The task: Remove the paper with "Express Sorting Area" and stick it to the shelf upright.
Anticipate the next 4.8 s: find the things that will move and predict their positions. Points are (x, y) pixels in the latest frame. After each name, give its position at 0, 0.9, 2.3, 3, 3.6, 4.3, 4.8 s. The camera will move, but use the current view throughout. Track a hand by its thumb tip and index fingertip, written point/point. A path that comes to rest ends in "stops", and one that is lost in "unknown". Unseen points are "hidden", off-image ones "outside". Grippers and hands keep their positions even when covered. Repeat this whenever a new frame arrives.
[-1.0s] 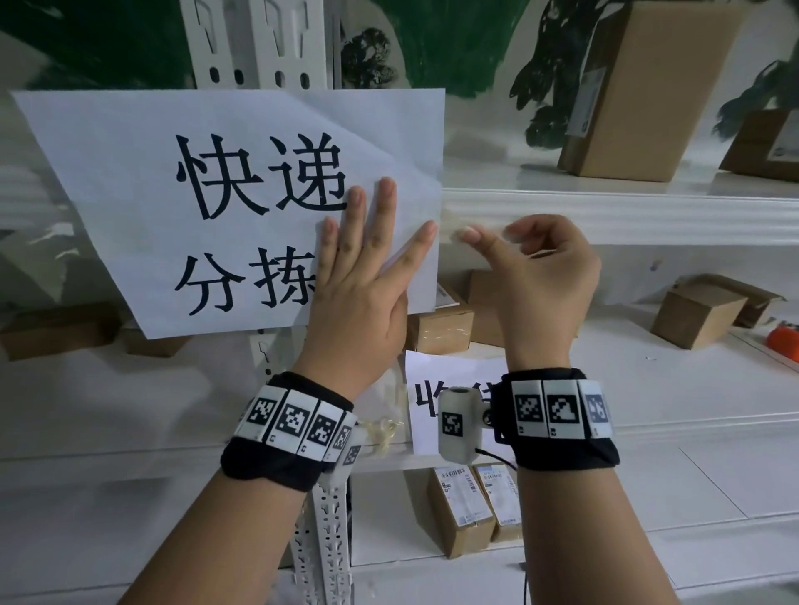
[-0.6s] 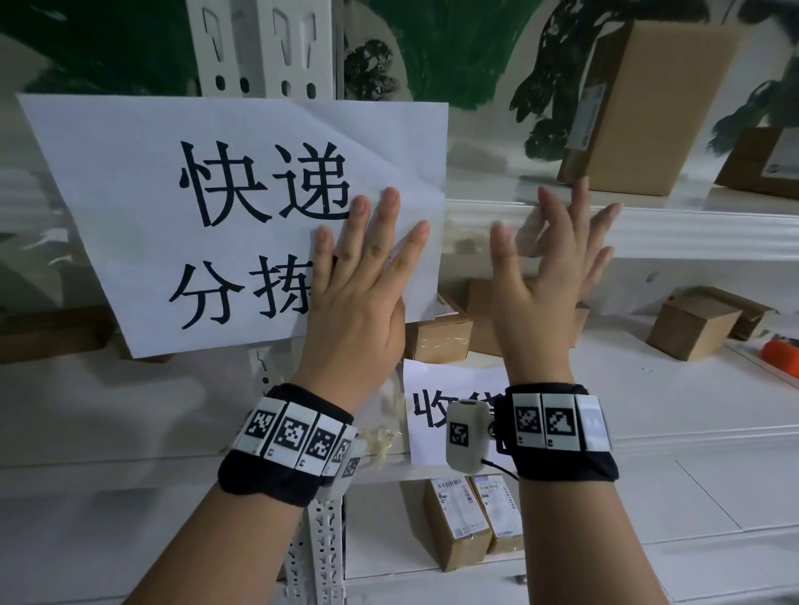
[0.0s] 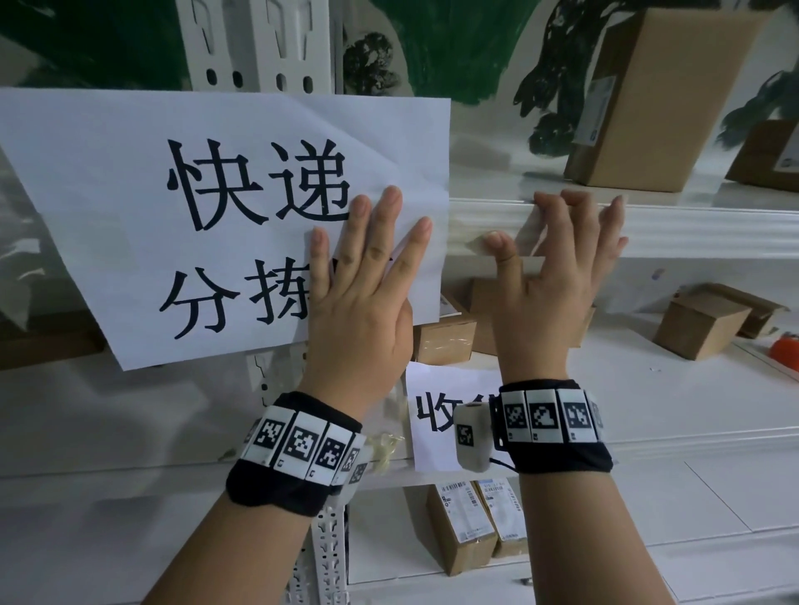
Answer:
white paper sign reading 快递分拣区: (243, 225) (273, 221) (274, 217) (237, 215) (216, 213) (276, 211) (263, 219)
left hand: (390, 282)/(414, 215) (208, 272)/(227, 204) (1, 212)/outside outside (10, 217)/outside (242, 231)/(211, 156) (155, 204)/(54, 150)
right hand: (498, 226)/(533, 207) (280, 274)/(346, 205) (184, 233)/(266, 191) (60, 277)/(73, 191) (54, 320)/(51, 219) (356, 231)/(399, 155) (452, 235)/(523, 182)

